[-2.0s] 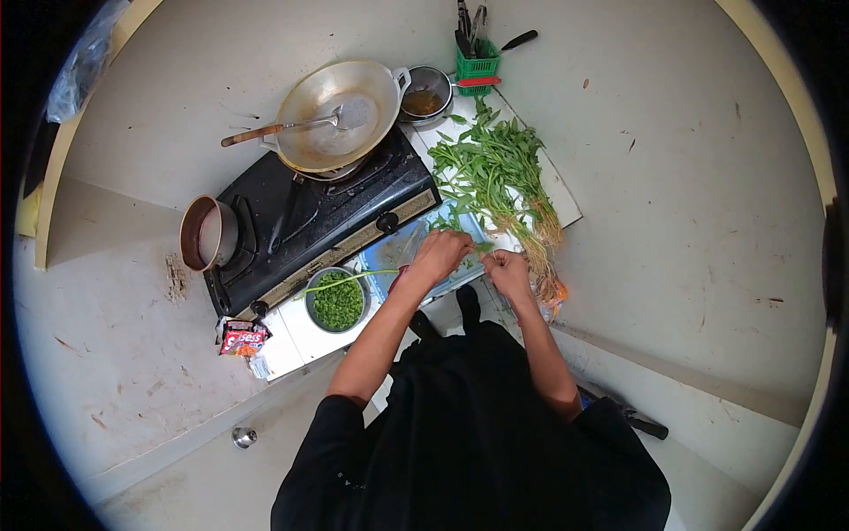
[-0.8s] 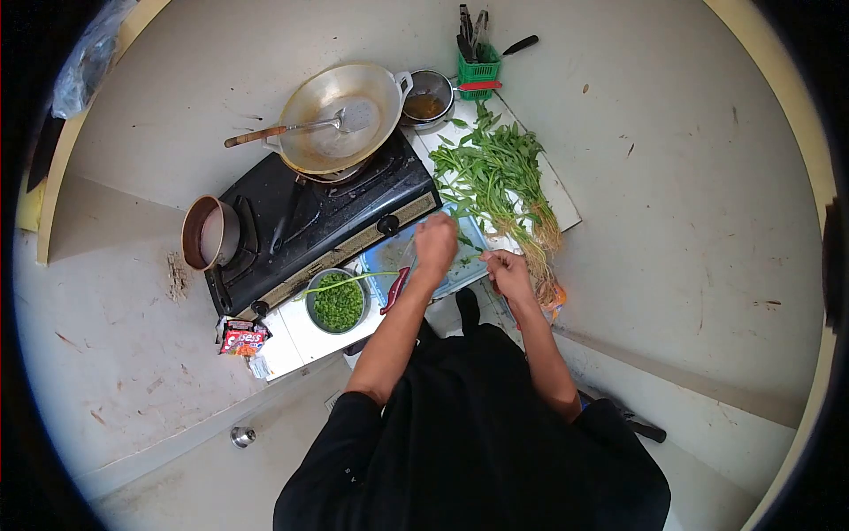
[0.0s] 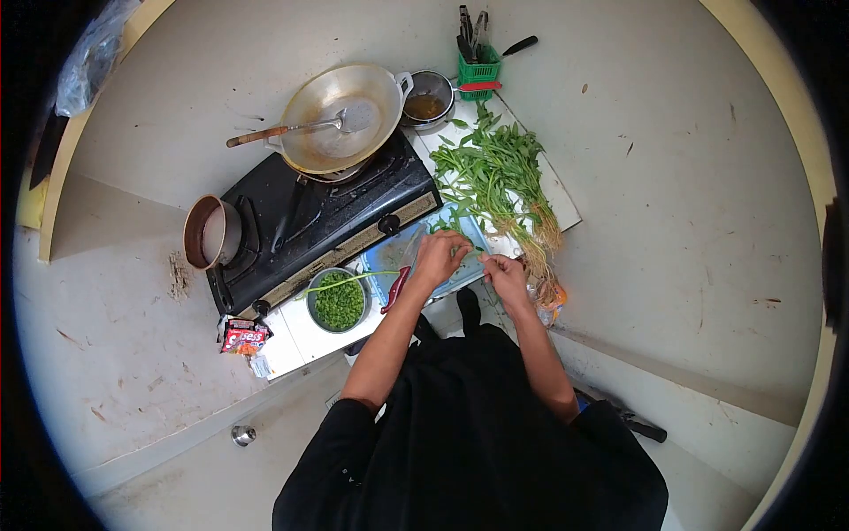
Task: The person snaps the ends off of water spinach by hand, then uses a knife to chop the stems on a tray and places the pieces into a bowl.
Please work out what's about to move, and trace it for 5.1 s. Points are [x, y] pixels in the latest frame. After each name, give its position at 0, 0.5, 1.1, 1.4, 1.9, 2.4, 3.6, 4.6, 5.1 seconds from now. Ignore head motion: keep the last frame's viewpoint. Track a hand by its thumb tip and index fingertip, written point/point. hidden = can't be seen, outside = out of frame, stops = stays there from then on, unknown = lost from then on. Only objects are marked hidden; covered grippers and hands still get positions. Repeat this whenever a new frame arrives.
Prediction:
red-handled kitchen knife: [403, 273] [403, 273] [403, 273] [403, 273] [403, 273] [402, 270] [456, 274] [456, 272] [443, 281]
water spinach stem: [476, 252] [487, 287] [348, 271] [343, 285] [339, 282] [342, 286] [410, 276] stops
water spinach stem: [349, 279] [349, 279] [349, 279] [349, 279] [333, 284] [339, 288] [410, 276] stops
left hand: [466, 246]/[466, 244] [464, 244]/[464, 227] [345, 263]/[353, 258] [334, 289]/[337, 287] [346, 277]/[336, 265] [348, 286]/[345, 283] [413, 274]/[413, 266] [415, 274]/[415, 266] [410, 279]/[404, 275]
right hand: [484, 251]/[478, 260] [503, 238]/[490, 241] [431, 252]/[434, 247] [404, 280]/[412, 271] [407, 283]/[414, 277] [390, 279]/[414, 275] [460, 290]/[466, 287] [459, 289]/[467, 285] [453, 295]/[461, 291]

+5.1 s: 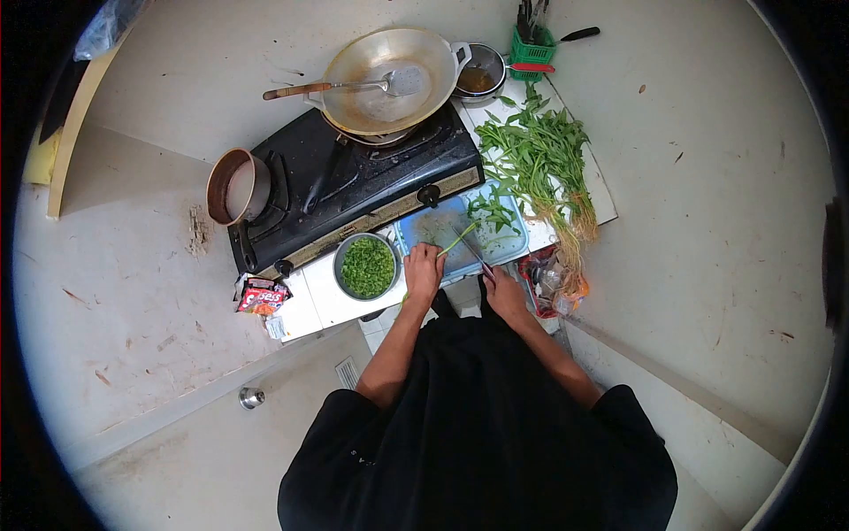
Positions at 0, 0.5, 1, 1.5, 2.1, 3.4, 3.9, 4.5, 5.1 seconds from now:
red-handled kitchen knife: [479, 259] [463, 268] [462, 271] [451, 258] [489, 257] [455, 262] [442, 249] [476, 257] [486, 256]
water spinach stem: [442, 254] [442, 253] [441, 255] [441, 250] [460, 223] [440, 239] [441, 235] [422, 243] [434, 237]
water spinach stem: [442, 254] [442, 254] [440, 255] [439, 250] [461, 224] [439, 239] [440, 235] [422, 244] [435, 238]
left hand: [444, 253]/[439, 248] [442, 253]/[441, 250] [442, 253]/[441, 250] [442, 253]/[440, 251] [466, 220]/[463, 214] [433, 247]/[430, 243] [432, 246]/[432, 244] [431, 212]/[433, 211] [442, 217]/[439, 217]
right hand: [486, 274]/[494, 271] [473, 285]/[484, 284] [472, 289]/[481, 287] [458, 273]/[470, 269] [493, 283]/[505, 286] [467, 280]/[477, 274] [452, 265]/[463, 262] [484, 277]/[491, 279] [495, 279]/[499, 279]

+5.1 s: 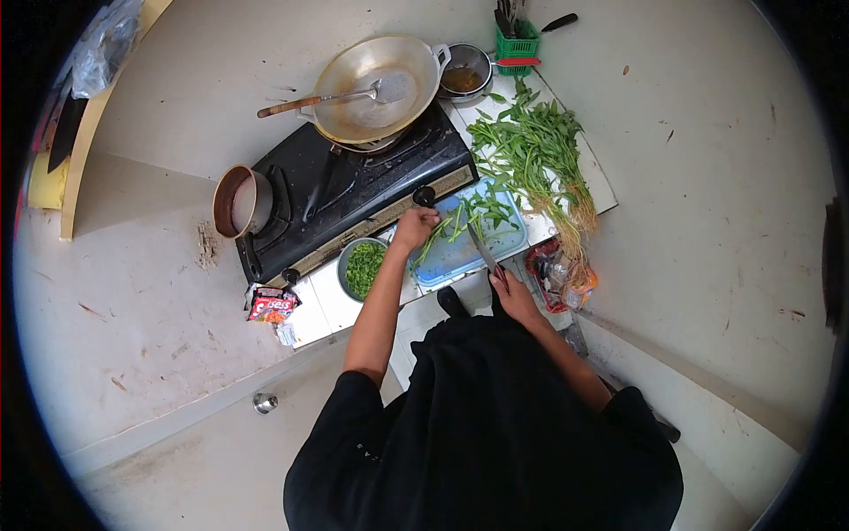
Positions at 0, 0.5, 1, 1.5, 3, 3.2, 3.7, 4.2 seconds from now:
red-handled kitchen knife: [484, 252] [459, 242] [415, 266] [421, 271] [445, 271] [447, 267] [451, 264] [468, 241]
left hand: [439, 217]/[437, 217] [468, 285]/[459, 255] [426, 295]/[423, 278] [428, 300]/[426, 285] [447, 287]/[442, 292] [449, 286]/[441, 291] [450, 285]/[441, 287] [470, 269]/[464, 256]
right hand: [493, 275]/[499, 274] [459, 267]/[460, 265] [463, 231]/[455, 215] [482, 217]/[484, 213] [470, 247]/[463, 239] [470, 246]/[462, 239] [490, 237]/[485, 225] [462, 257]/[464, 256]

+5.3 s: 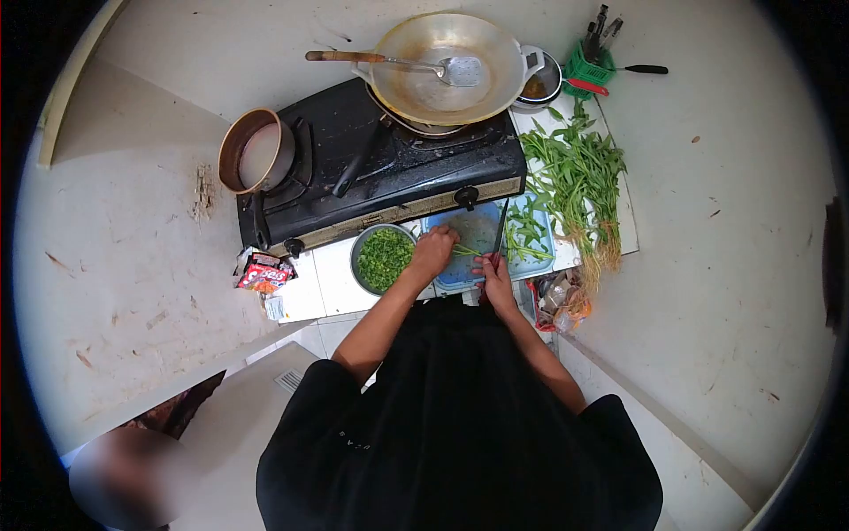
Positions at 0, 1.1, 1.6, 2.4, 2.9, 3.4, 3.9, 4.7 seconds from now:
water spinach stem: [460, 248] [467, 238] [472, 248] [477, 253] [476, 253] [469, 244] [470, 232] [471, 230]
left hand: [452, 242]/[454, 232] [468, 248]/[458, 241] [462, 251]/[463, 242] [472, 257]/[474, 248] [471, 257]/[472, 250] [462, 248]/[461, 243] [468, 235]/[468, 232] [470, 232]/[468, 229]
right hand: [485, 256]/[483, 253] [488, 250]/[486, 247] [497, 256]/[496, 252] [497, 250]/[497, 248] [497, 252]/[499, 250] [496, 264]/[501, 260] stops

